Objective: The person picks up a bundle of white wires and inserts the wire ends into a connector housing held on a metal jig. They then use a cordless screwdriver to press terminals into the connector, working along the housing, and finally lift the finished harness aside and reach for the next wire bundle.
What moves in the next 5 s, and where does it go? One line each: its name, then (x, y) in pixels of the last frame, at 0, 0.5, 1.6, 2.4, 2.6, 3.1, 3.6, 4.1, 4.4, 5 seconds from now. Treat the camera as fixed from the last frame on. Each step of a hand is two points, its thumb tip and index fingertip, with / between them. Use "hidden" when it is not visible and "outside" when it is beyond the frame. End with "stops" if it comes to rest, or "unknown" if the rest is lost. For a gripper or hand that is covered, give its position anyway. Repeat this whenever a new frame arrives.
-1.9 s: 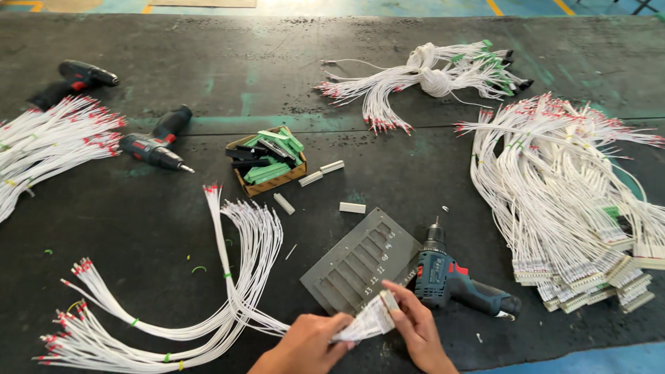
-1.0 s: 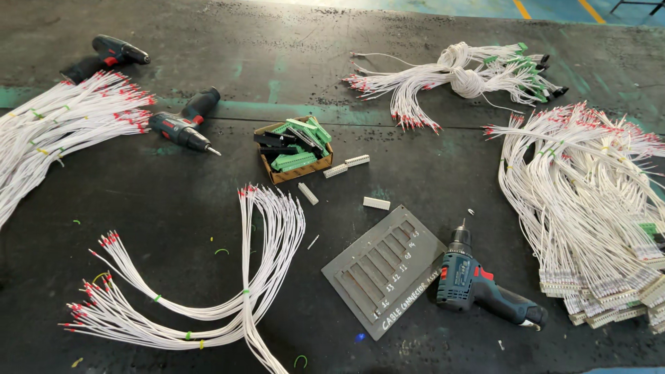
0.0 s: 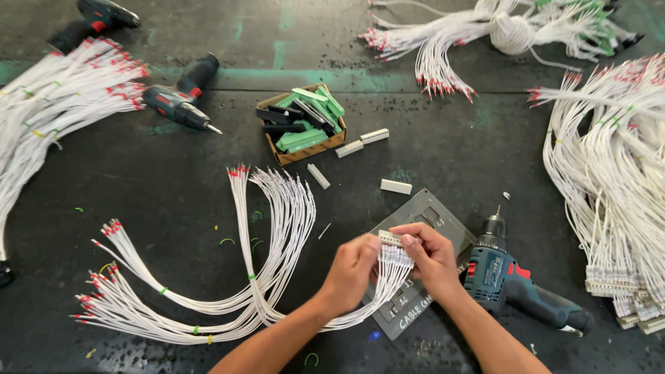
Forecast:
left hand: (379, 244)/(385, 261) (378, 267)/(381, 272) (376, 262)/(377, 272) (373, 260)/(377, 271) (378, 263)/(376, 273) (380, 265)/(379, 273) (385, 269)/(383, 275) (388, 272)/(394, 269) stops
right hand: (404, 237)/(393, 233) (407, 255)/(394, 252) (414, 252)/(401, 244) stops

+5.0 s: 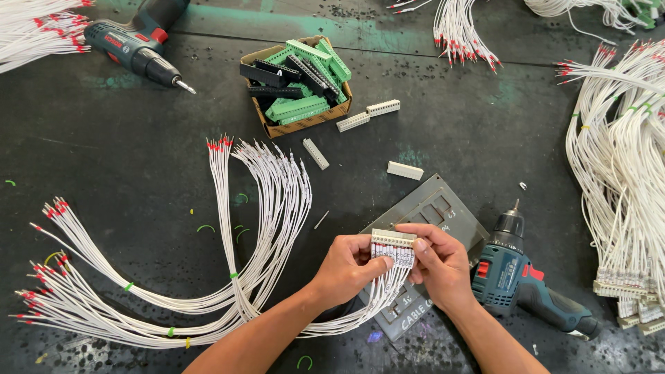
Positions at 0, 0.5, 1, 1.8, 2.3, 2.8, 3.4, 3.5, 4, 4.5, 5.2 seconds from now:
white wire bundle with connector: (390, 280) (386, 286) (384, 287) (381, 287) (380, 290) (379, 290) (376, 292) (376, 293) (376, 293) (375, 292) (377, 287)
right hand: (416, 242)/(401, 230) (412, 245)/(399, 233) (410, 246)/(397, 233) (409, 247)/(396, 233) (406, 249)/(394, 234) (406, 247)/(394, 235) (409, 247)/(395, 235) (409, 247)/(394, 236) (411, 248)/(394, 236) (403, 259)/(392, 235) (409, 246)/(396, 230)

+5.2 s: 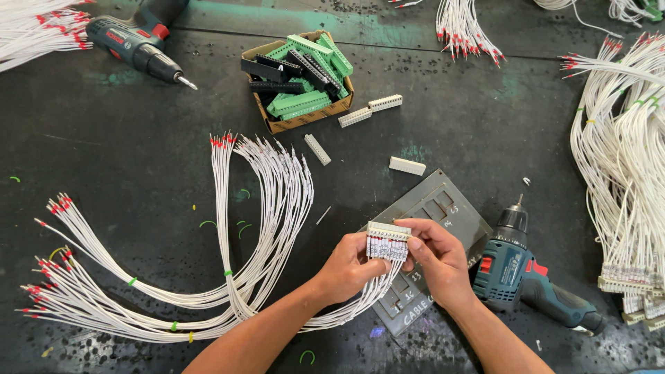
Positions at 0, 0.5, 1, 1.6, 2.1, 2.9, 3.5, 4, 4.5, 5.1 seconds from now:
left hand: (388, 265)/(402, 252) (383, 250)/(390, 244) (385, 253)/(387, 247) (383, 252)/(382, 249) (381, 251)/(381, 251) (383, 251)/(383, 249) (374, 247)/(379, 251) (372, 246)/(370, 252) (376, 248)/(372, 252) (380, 253)/(384, 248)

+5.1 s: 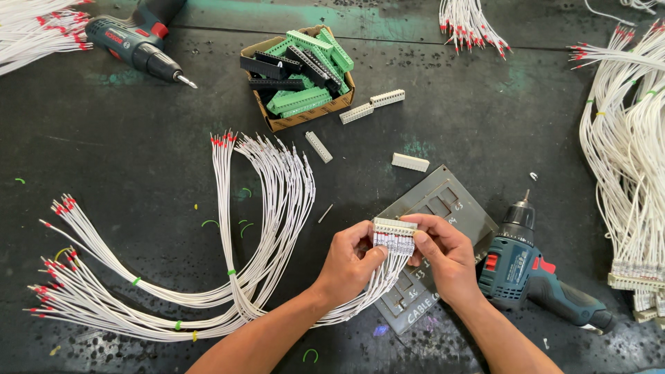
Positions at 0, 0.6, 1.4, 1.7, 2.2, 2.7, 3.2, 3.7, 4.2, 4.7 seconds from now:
left hand: (384, 250)/(387, 245) (386, 250)/(392, 243) (389, 252)/(397, 240) (391, 251)/(399, 240) (391, 253)/(400, 243) (393, 256)/(400, 245) (395, 260)/(401, 251) (397, 259)/(405, 254) (400, 259)/(404, 256) (407, 278)/(412, 281)
right hand: (417, 234)/(405, 221) (416, 235)/(404, 222) (414, 238)/(403, 224) (413, 238)/(402, 224) (413, 239)/(402, 225) (413, 239)/(402, 225) (413, 240)/(401, 226) (415, 240)/(401, 225) (419, 237)/(401, 225) (413, 247)/(405, 233)

